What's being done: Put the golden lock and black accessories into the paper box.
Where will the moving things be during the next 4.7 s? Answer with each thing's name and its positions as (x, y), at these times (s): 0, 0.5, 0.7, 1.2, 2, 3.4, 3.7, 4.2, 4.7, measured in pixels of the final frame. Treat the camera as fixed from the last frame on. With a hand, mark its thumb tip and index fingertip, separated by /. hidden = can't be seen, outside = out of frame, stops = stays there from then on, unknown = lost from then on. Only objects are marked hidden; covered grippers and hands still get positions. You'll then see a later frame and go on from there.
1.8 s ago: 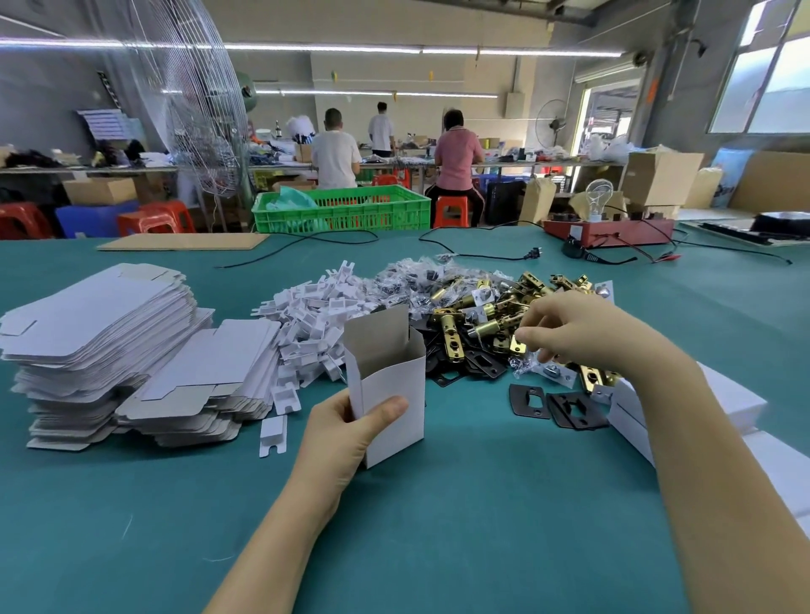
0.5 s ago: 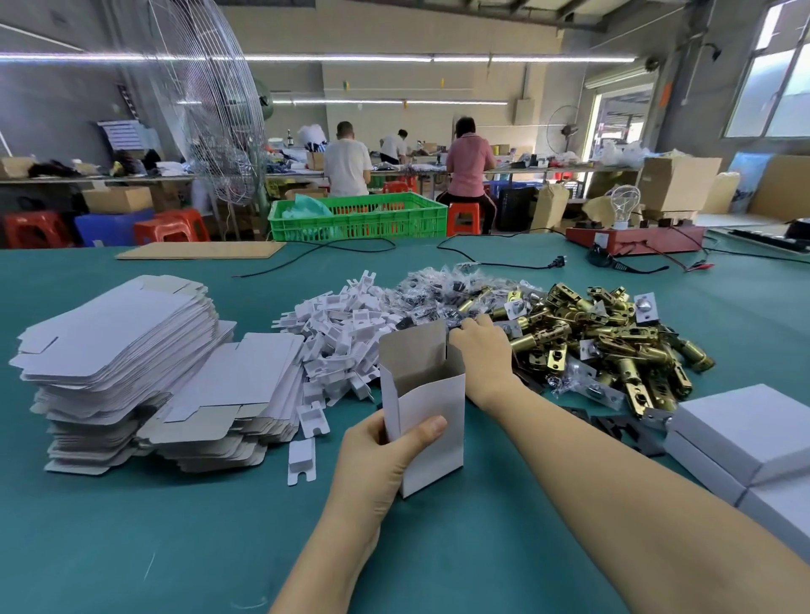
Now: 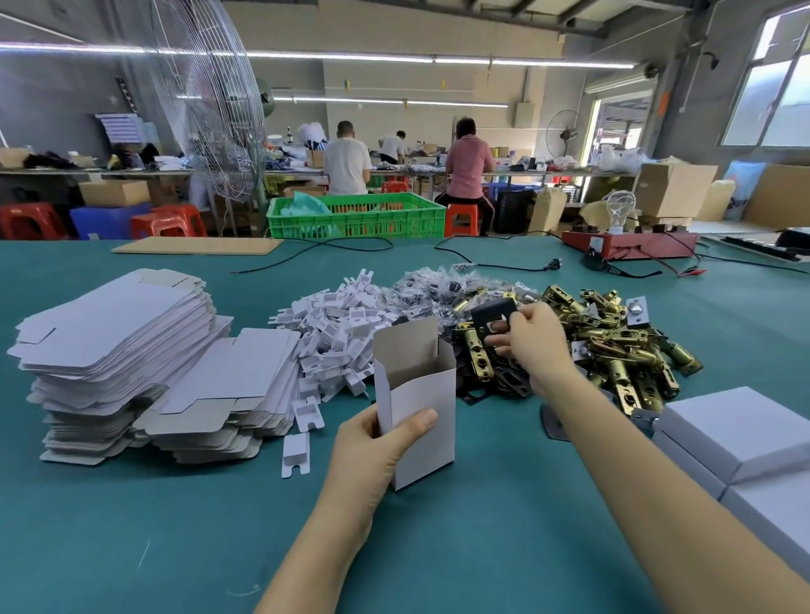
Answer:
white paper box: (416, 405) (419, 409) (421, 409) (458, 422) (455, 423) (454, 419) (432, 409) (416, 408) (419, 408)
black strike plate: (494, 315) (551, 336) (568, 325) (559, 261) (456, 370) hidden hidden hidden hidden
left hand: (435, 417)/(428, 404) (451, 424)/(426, 408) (441, 423)/(428, 409) (478, 449)/(470, 419) (478, 439)/(469, 411) (479, 444)/(467, 413) (456, 430)/(440, 400) (448, 438)/(433, 412) (454, 442)/(437, 412)
right hand: (516, 317)/(506, 316) (568, 316)/(558, 324) (587, 294)/(576, 310) (577, 229)/(568, 231) (457, 346)/(454, 346) (505, 320)/(506, 323) (592, 321)/(597, 333) (595, 348)/(602, 357) (576, 367)/(573, 361)

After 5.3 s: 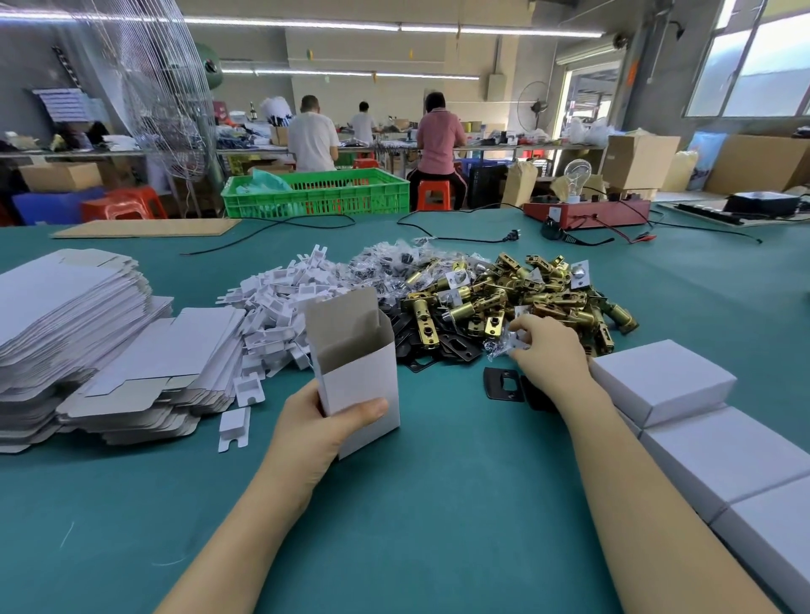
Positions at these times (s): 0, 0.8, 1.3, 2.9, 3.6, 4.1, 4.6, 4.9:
white paper box: (354, 373) (367, 377) (376, 384) hidden hidden (390, 376) (398, 385) (392, 385)
small clear bag of screws: hidden hidden hidden hidden hidden (442, 270) (394, 335) (379, 355)
left hand: (383, 406)/(376, 378) (392, 418)/(382, 382) (396, 412)/(392, 370) unknown
right hand: (514, 343)/(508, 326) (463, 297)/(461, 307) (411, 315)/(377, 341) (393, 296)/(385, 271) unknown

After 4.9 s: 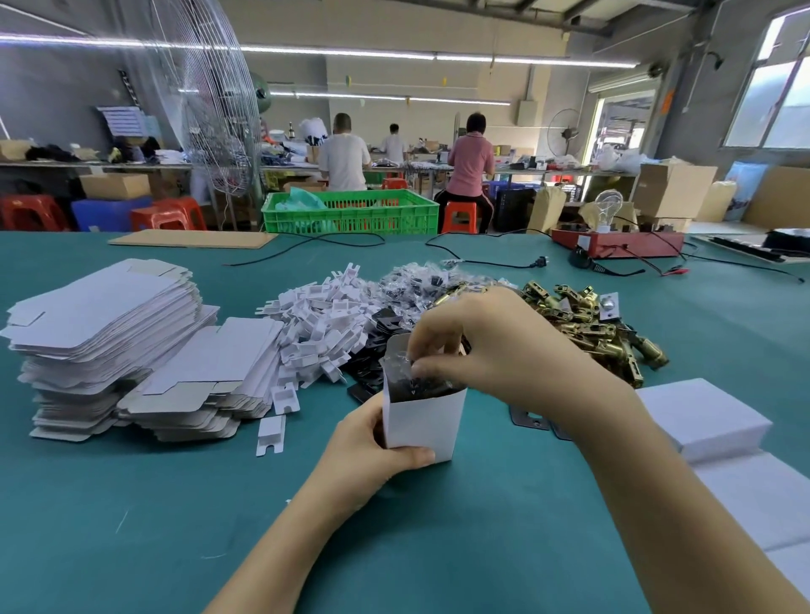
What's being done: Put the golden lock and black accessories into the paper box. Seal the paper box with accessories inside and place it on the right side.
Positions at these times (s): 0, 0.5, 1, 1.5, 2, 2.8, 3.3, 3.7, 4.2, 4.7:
small clear bag of screws: (415, 377) (397, 382) (406, 384) (414, 386) hidden hidden hidden hidden hidden hidden
left hand: (434, 458)/(432, 399) (428, 456)/(422, 404) (430, 453)/(424, 406) (394, 375)/(430, 386) (403, 388)/(422, 395) (396, 374)/(402, 347) (413, 382)/(422, 368) (403, 377)/(407, 356) (405, 367)/(412, 362) (398, 374)/(421, 357)
right hand: (410, 362)/(408, 355) (393, 369)/(393, 368) (391, 366)/(420, 401) (453, 367)/(418, 380) (452, 362)/(407, 386) (446, 364)/(438, 344) (454, 364)/(441, 371) (445, 381)/(432, 367) (442, 374)/(428, 366) (443, 374)/(429, 365)

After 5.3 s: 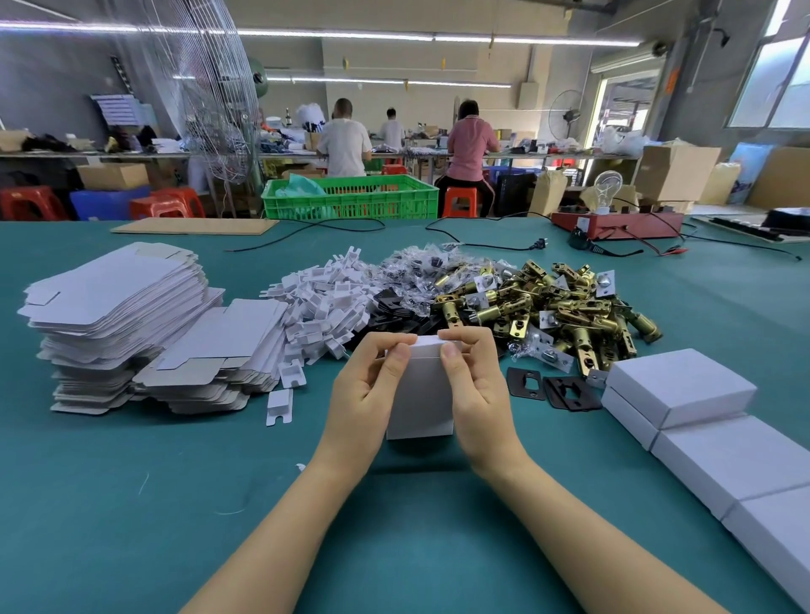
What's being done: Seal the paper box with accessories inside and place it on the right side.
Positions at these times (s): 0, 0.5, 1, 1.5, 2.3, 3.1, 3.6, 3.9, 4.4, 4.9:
white paper box: (421, 387) (422, 387) (420, 386) (431, 395) (763, 402) (760, 443) (778, 446) stops
left hand: (404, 346)/(420, 343) (412, 359)/(422, 354) (410, 369)/(416, 350) (425, 376)/(409, 364) (386, 355)/(405, 381) (395, 367)/(411, 387) (398, 372)/(413, 388) (399, 373)/(411, 388) (276, 330)/(278, 319) (251, 353)/(228, 361)
right hand: (443, 345)/(436, 340) (442, 353)/(438, 349) (421, 368)/(437, 351) (434, 361)/(452, 341) (799, 367)/outside (669, 402)/(753, 396) (643, 361)/(716, 352) (465, 420)/(467, 393) (471, 405)/(478, 420) (481, 398)/(487, 419)

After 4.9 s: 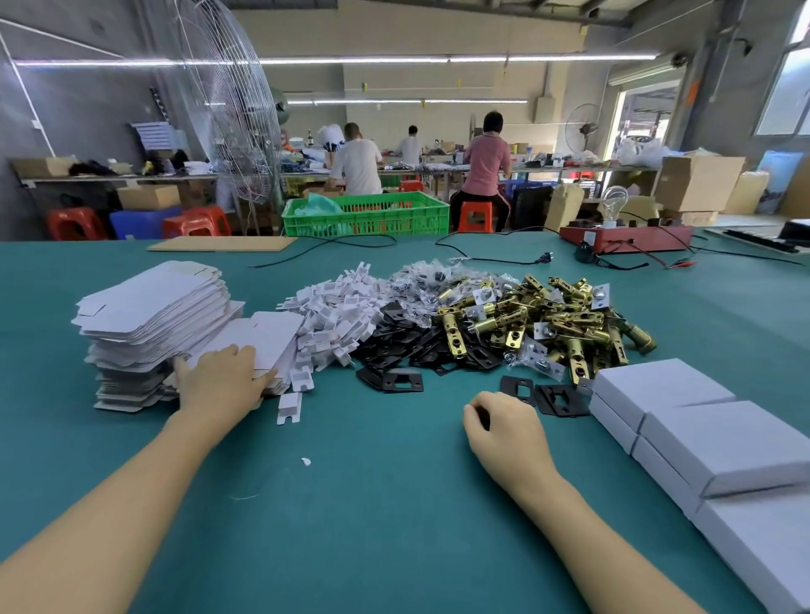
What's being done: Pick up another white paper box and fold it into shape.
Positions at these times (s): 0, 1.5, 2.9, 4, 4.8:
white paper box: (249, 342) (441, 369) (432, 362) (448, 362) (443, 366)
left hand: (265, 359)/(245, 367) (415, 396)/(407, 364) (438, 386)/(424, 379) (445, 394)/(438, 359) (436, 379)/(438, 358)
right hand: (471, 402)/(477, 422) (442, 425)/(466, 356) (466, 418)/(484, 342) (473, 364)/(465, 350) (472, 363)/(462, 341)

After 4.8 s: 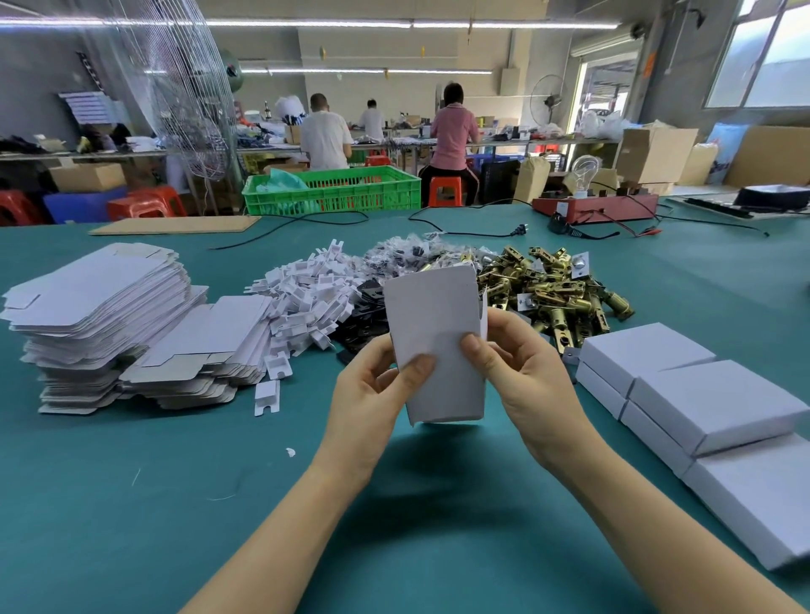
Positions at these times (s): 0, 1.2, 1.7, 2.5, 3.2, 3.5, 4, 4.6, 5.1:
white paper box: (437, 343) (454, 327) (448, 330) (450, 348) (448, 355) (445, 355) (444, 358) (451, 358) (451, 363)
left hand: (428, 357)/(429, 335) (429, 381)/(408, 341) (429, 369)/(405, 320) (427, 375)/(413, 302) (430, 375)/(417, 298) (427, 377)/(421, 304) (428, 379)/(415, 307) (435, 381)/(427, 301) (431, 384)/(431, 311)
right hand: (466, 338)/(454, 315) (403, 388)/(420, 354) (462, 344)/(461, 325) (468, 341)/(462, 319) (465, 341)/(456, 318) (462, 341)/(459, 308) (462, 341)/(475, 290) (494, 309)/(482, 315) (497, 315)/(481, 265)

